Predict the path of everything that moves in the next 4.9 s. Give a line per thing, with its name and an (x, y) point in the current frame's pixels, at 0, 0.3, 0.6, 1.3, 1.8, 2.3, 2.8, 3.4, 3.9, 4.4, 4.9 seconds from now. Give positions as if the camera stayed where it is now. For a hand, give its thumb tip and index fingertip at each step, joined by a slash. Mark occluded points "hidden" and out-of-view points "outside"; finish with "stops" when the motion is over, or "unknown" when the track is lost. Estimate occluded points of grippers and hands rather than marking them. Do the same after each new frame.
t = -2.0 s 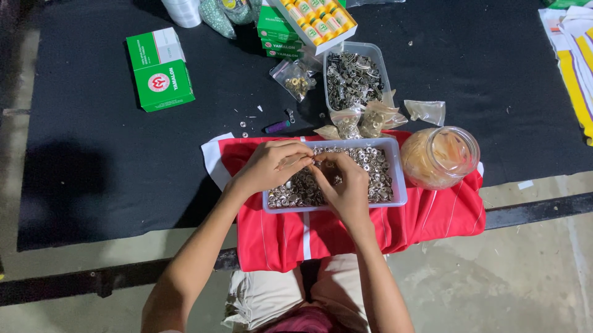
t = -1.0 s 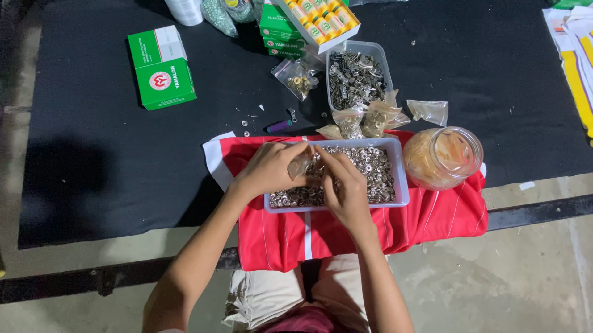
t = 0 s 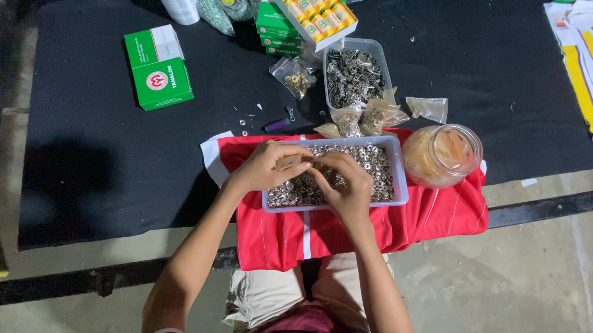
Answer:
small clear plastic bag: (291, 163) (291, 162) (290, 161) (294, 169) (299, 158) (296, 153) (292, 150) (295, 158) stops
left hand: (309, 164)/(315, 159) (309, 165)/(313, 161) (308, 165)/(310, 163) (308, 180)/(311, 162) (304, 163)/(313, 152) (304, 156)/(305, 146) (304, 152)/(297, 145) (305, 166)/(307, 150) (307, 163)/(310, 153) (295, 162)/(307, 153) (310, 163)/(306, 158)
right hand: (308, 169)/(314, 160) (309, 169)/(312, 163) (320, 164)/(319, 158) (300, 177)/(297, 173) (329, 156)/(327, 151) (296, 180)/(310, 158) (294, 184)/(303, 165) (309, 175)/(307, 162) (318, 173)/(311, 160) (317, 176)/(312, 159) (314, 167)/(310, 155)

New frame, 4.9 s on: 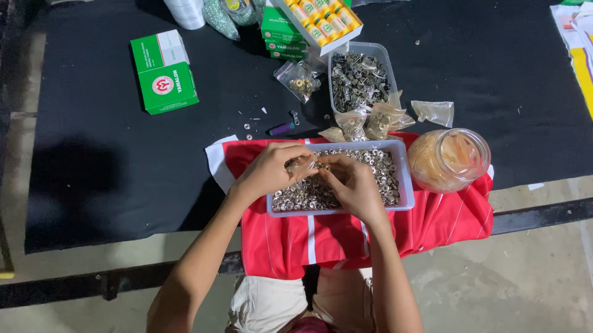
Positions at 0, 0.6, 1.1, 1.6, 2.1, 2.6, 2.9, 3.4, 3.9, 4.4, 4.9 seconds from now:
small clear plastic bag: (302, 166) (300, 164) (300, 169) (303, 170) (301, 166) (292, 156) (294, 156) (301, 161) (304, 165) stops
left hand: (315, 168)/(311, 163) (323, 182)/(314, 159) (325, 180)/(311, 169) (317, 184)/(308, 164) (321, 184)/(306, 163) (312, 162)/(297, 153) (309, 169)/(300, 152) (324, 182)/(313, 154) (313, 170)/(320, 157) (315, 173)/(322, 152) (309, 181)/(320, 152)
right hand: (319, 172)/(315, 159) (324, 164)/(323, 158) (327, 165)/(330, 153) (324, 174)/(314, 167) (332, 168)/(322, 162) (307, 188)/(308, 171) (314, 179)/(310, 170) (326, 169)/(326, 156) (319, 172)/(323, 159) (324, 167)/(329, 162) (313, 173)/(316, 171)

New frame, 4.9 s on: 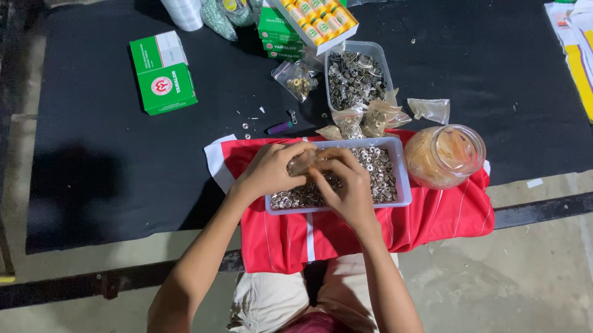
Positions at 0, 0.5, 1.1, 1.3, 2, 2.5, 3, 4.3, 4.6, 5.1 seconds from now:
small clear plastic bag: (302, 163) (296, 148) (298, 151) (305, 157) (308, 163) (300, 149) (304, 157) stops
left hand: (307, 178)/(317, 150) (309, 167)/(294, 138) (313, 161)/(307, 142) (320, 170)/(318, 146) (323, 178)/(327, 151) (313, 164)/(313, 139) (320, 168)/(318, 142) (320, 174)/(317, 147) (322, 180)/(320, 150) (321, 175)/(324, 145)
right hand: (311, 170)/(314, 167) (328, 181)/(342, 160) (324, 166)/(325, 161) (333, 160)/(335, 155) (328, 168)/(323, 159) (336, 169)/(329, 156) (337, 168)/(334, 165) (326, 176)/(331, 166) (334, 173)/(336, 163) (338, 163)/(334, 151)

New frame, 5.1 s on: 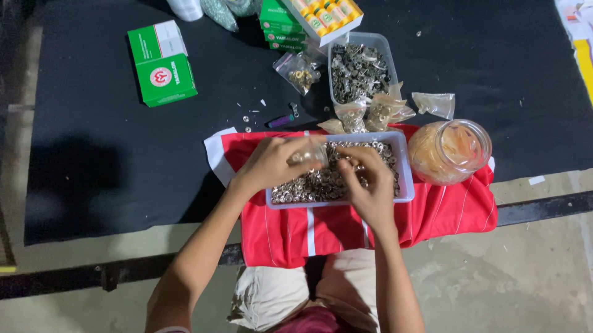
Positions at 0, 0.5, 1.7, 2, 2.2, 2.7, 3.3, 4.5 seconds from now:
small clear plastic bag: (308, 154) (291, 139) (292, 141) (291, 142) (291, 142) (290, 140) (287, 138) (291, 159)
left hand: (324, 171)/(327, 141) (295, 150)/(293, 131) (306, 149)/(303, 132) (301, 149)/(301, 139) (295, 147)/(289, 113) (298, 147)/(301, 128) (286, 140)/(275, 108) (315, 162)/(317, 153)
right hand: (341, 159)/(338, 147) (307, 177)/(311, 151) (341, 179)/(331, 160) (314, 182)/(305, 172) (304, 186)/(302, 175) (308, 178)/(305, 166) (279, 196)/(272, 183) (317, 159)/(312, 149)

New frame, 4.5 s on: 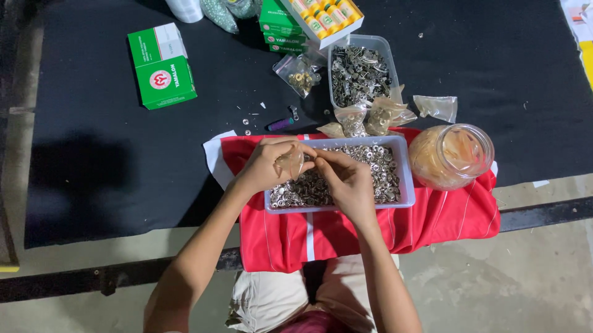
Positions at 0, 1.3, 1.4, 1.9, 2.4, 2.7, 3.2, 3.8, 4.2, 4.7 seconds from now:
small clear plastic bag: (290, 162) (304, 165) (304, 162) (303, 158) (304, 157) (303, 158) (295, 144) (304, 154) (305, 163) (282, 138)
left hand: (315, 166)/(317, 157) (304, 175)/(321, 151) (301, 175)/(310, 152) (310, 172)/(317, 142) (318, 176)/(319, 142) (317, 173)/(320, 141) (307, 157)/(305, 135) (316, 170)/(315, 139) (319, 182)/(317, 149) (290, 151)/(296, 139)
right hand: (316, 162)/(312, 151) (320, 167)/(321, 158) (322, 168)/(326, 155) (327, 171)/(328, 157) (348, 162)/(355, 158) (327, 170)/(334, 157) (307, 188)/(304, 175) (329, 164)/(329, 156) (326, 165)/(322, 149) (288, 195)/(290, 174)

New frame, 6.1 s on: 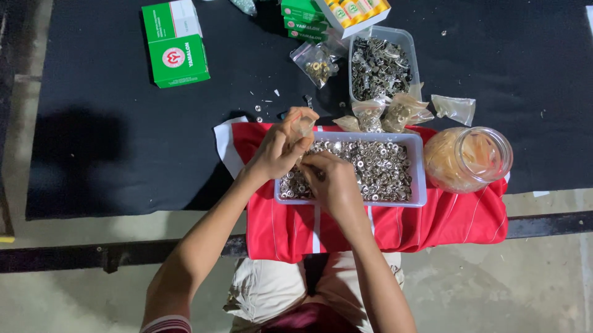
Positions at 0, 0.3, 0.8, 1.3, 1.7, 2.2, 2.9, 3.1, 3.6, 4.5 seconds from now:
small clear plastic bag: (300, 130) (296, 131) (295, 132) (313, 142) (324, 169) (320, 176) (316, 160) (325, 170) (322, 175) (323, 169)
left hand: (315, 143)/(310, 113) (296, 139)/(309, 115) (296, 138)/(303, 113) (333, 153)/(324, 143) (334, 172)/(321, 155) (334, 178)/(324, 165) (327, 164)/(323, 147) (336, 177)/(333, 164) (325, 179)/(332, 169) (330, 166)/(335, 157)
right hand: (303, 169)/(297, 164) (294, 182)/(287, 177) (288, 183)/(284, 178) (356, 163)/(354, 154) (360, 160)/(353, 150) (378, 144)/(372, 134) (382, 157)/(370, 152) (364, 170)/(363, 162) (370, 170)/(367, 151) (376, 169)/(376, 155)

